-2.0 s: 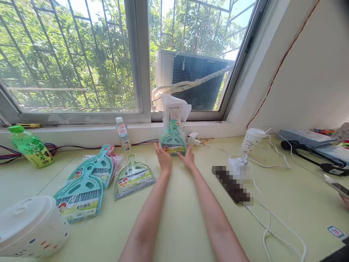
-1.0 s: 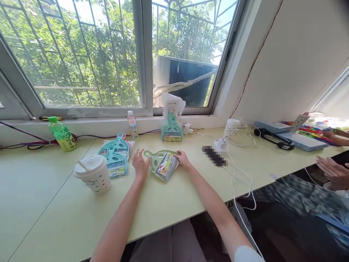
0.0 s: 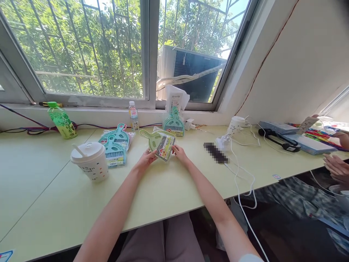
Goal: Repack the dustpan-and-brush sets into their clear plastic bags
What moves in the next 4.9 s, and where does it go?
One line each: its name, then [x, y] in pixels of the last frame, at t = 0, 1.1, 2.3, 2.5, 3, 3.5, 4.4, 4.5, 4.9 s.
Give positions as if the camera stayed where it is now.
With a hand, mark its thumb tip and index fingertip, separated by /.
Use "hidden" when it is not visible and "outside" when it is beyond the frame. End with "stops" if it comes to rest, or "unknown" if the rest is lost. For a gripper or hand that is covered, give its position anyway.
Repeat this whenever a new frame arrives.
light green dustpan: [160, 143] [165, 145] [160, 152] [160, 156] [163, 163] [161, 156] [165, 159] [169, 159] [171, 163]
light green brush with grey bristles: [160, 142] [164, 144] [161, 152] [161, 156] [164, 165] [189, 146] [188, 158] [186, 157] [174, 162]
green set's printed label card: [165, 146] [170, 146] [173, 148] [196, 145] [193, 148] stops
green set's clear plastic bag: [159, 143] [147, 143] [111, 151] stops
left hand: [156, 150]/[156, 146] [134, 144]/[137, 139] [152, 147]/[153, 149] [151, 147]/[154, 152] [156, 153]/[158, 160] [148, 150]/[151, 156] [153, 155]/[153, 163] [159, 157]/[159, 164] [155, 158]/[159, 148]
right hand: [171, 146]/[170, 150] [172, 147]/[174, 143] [179, 147]/[178, 146] [201, 142]/[205, 145] [159, 157]/[161, 157] [185, 138]/[180, 142] [185, 148]/[187, 148] [183, 148]/[184, 147] [167, 157]/[166, 156]

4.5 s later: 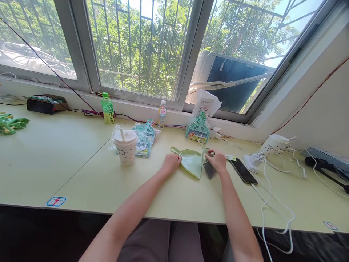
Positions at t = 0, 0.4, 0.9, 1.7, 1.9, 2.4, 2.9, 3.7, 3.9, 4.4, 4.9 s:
light green dustpan: [191, 162] [192, 166] [191, 166] [185, 164] [185, 164] [183, 163] [178, 149] [182, 147] [186, 149] [192, 148] [192, 150]
light green brush with grey bristles: [208, 164] [194, 167] [194, 165] [185, 164] [185, 164] [183, 163] [179, 150] [181, 146] [185, 147] [192, 148] [191, 150]
green set's printed label card: [231, 157] [231, 157] [231, 157] [232, 156] [211, 156] [212, 155] [195, 154] [196, 150] [199, 152] [203, 152] [202, 154]
green set's clear plastic bag: [140, 140] [140, 140] [140, 140] [140, 140] [140, 140] [140, 140] [140, 140] [140, 140] [140, 140] [143, 137] [161, 148]
left hand: [181, 157]/[179, 164] [177, 157]/[183, 149] [177, 160]/[184, 161] [176, 149]/[168, 143] [171, 143]/[163, 148] [176, 157]/[171, 162] [170, 148]/[170, 150] [185, 157]/[176, 146] [185, 156]/[181, 146] [146, 144]/[149, 142] [162, 147]/[164, 146]
right hand: [206, 154]/[208, 154] [188, 159]/[188, 158] [186, 160]/[186, 160] [210, 154]/[214, 153] [204, 153]/[203, 155] [205, 152]/[204, 151] [180, 156]/[180, 152] [191, 150]/[195, 147] [192, 151]/[192, 152] [197, 152]/[199, 152] [197, 153]/[198, 153]

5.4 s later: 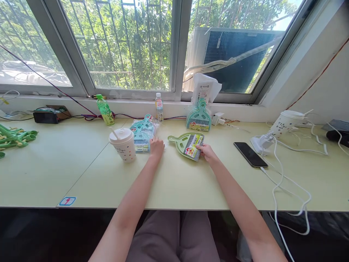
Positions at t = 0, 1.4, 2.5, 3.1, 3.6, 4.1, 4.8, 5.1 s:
light green dustpan: [188, 146] [186, 145] [191, 135] [191, 132] [183, 137] [180, 141] [181, 138] [182, 141]
light green brush with grey bristles: [188, 145] [186, 144] [191, 134] [191, 132] [183, 135] [180, 139] stops
green set's printed label card: [193, 146] [192, 146] [196, 140] [195, 138] [185, 142] [180, 144] [181, 144] [183, 146]
green set's clear plastic bag: [156, 136] [159, 134] [188, 134] [191, 134] [184, 140] stops
left hand: [161, 144]/[161, 145] [160, 139]/[162, 140] [187, 143]/[190, 144] [189, 145]/[188, 142] [179, 144]/[178, 140] [173, 144]/[175, 142] [176, 148]/[178, 146] [177, 147]/[178, 145]

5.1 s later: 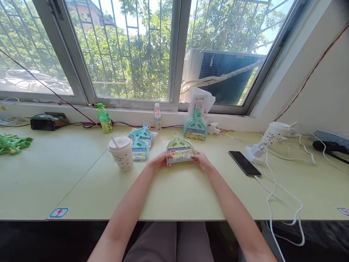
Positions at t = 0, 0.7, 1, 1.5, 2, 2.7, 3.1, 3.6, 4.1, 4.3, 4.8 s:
light green dustpan: [179, 149] [184, 143] [194, 135] [195, 125] [194, 125] [196, 128] stops
light green brush with grey bristles: [179, 148] [184, 143] [194, 135] [195, 125] [194, 125] [196, 128] stops
green set's printed label card: [180, 154] [184, 149] [193, 141] [194, 131] [194, 131] [196, 134] stops
green set's clear plastic bag: [179, 151] [185, 145] [194, 136] [195, 126] [194, 126] [196, 129] stops
teal dustpan: [139, 149] [139, 149] [139, 149] [139, 149] [139, 149] [139, 150] [170, 157] [182, 156] [174, 141] [176, 143] [180, 146]
teal brush with blue-grey bristles: [139, 148] [139, 148] [139, 148] [139, 148] [139, 148] [139, 149] [170, 156] [182, 155] [174, 141] [176, 142] [180, 146]
teal set's printed label card: [139, 156] [139, 156] [139, 156] [139, 156] [139, 156] [138, 156] [166, 160] [182, 164] [180, 147] [182, 148] [187, 149]
teal set's clear plastic bag: [139, 151] [139, 151] [139, 151] [139, 151] [139, 151] [140, 151] [169, 159] [182, 158] [175, 143] stops
left hand: [175, 155]/[175, 154] [171, 151]/[172, 150] [181, 142]/[181, 142] [185, 134]/[184, 132] [182, 136]/[179, 131] [155, 152]/[152, 144] [186, 161]/[189, 154] [172, 151]/[171, 149] [167, 146]/[165, 143] [168, 148]/[167, 143] [165, 143]/[168, 146]
right hand: [191, 155]/[190, 150] [193, 152]/[197, 150] [203, 145]/[203, 142] [205, 135]/[206, 133] [203, 136]/[210, 131] [204, 149]/[204, 144] [182, 153]/[181, 155] [191, 147]/[190, 146] [180, 152]/[181, 155] [185, 148]/[185, 150] [188, 149]/[192, 146]

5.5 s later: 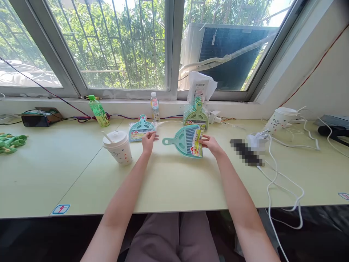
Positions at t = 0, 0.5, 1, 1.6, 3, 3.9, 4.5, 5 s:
teal dustpan: [187, 141] [188, 134] [180, 145] [186, 152] [199, 159] [196, 162] [196, 160] [185, 149]
teal brush with blue-grey bristles: [188, 140] [188, 134] [180, 146] [184, 154] [203, 152] [199, 162] [198, 161] [186, 150]
teal set's printed label card: [196, 142] [196, 138] [238, 142] hidden hidden hidden hidden hidden
teal set's clear plastic bag: [161, 129] [145, 137] stops
left hand: [155, 133]/[157, 133] [169, 137]/[165, 129] [170, 137]/[173, 141] [178, 141]/[179, 148] [187, 155]/[184, 160] [178, 151]/[185, 148] [176, 152]/[181, 154] [184, 150]/[180, 141]
right hand: [197, 141]/[198, 137] [196, 137]/[198, 136] [235, 130]/[228, 136] [180, 145]/[184, 146] [199, 145]/[200, 143] [191, 154]/[192, 153] [188, 155]/[189, 153] [192, 138]/[191, 139]

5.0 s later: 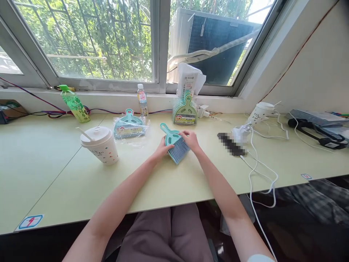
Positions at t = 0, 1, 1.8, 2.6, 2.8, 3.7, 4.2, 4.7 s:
teal dustpan: [175, 144] [169, 141] [170, 139] [168, 135] [168, 135] [170, 138] stops
teal brush with blue-grey bristles: [176, 146] [170, 142] [169, 140] stops
teal set's printed label card: hidden [197, 138] [172, 144] [174, 138] [172, 137] [174, 139] stops
left hand: [174, 145]/[169, 136] [166, 140]/[161, 136] [170, 145]/[164, 135] [166, 141]/[160, 132] [165, 142]/[161, 131] [168, 142]/[165, 131] stops
right hand: [181, 133]/[180, 134] [198, 138]/[198, 137] [169, 142]/[172, 132] [173, 138]/[173, 137] [176, 135]/[175, 136] [230, 140]/[231, 139] [230, 141]/[231, 139] [227, 139]/[228, 136]

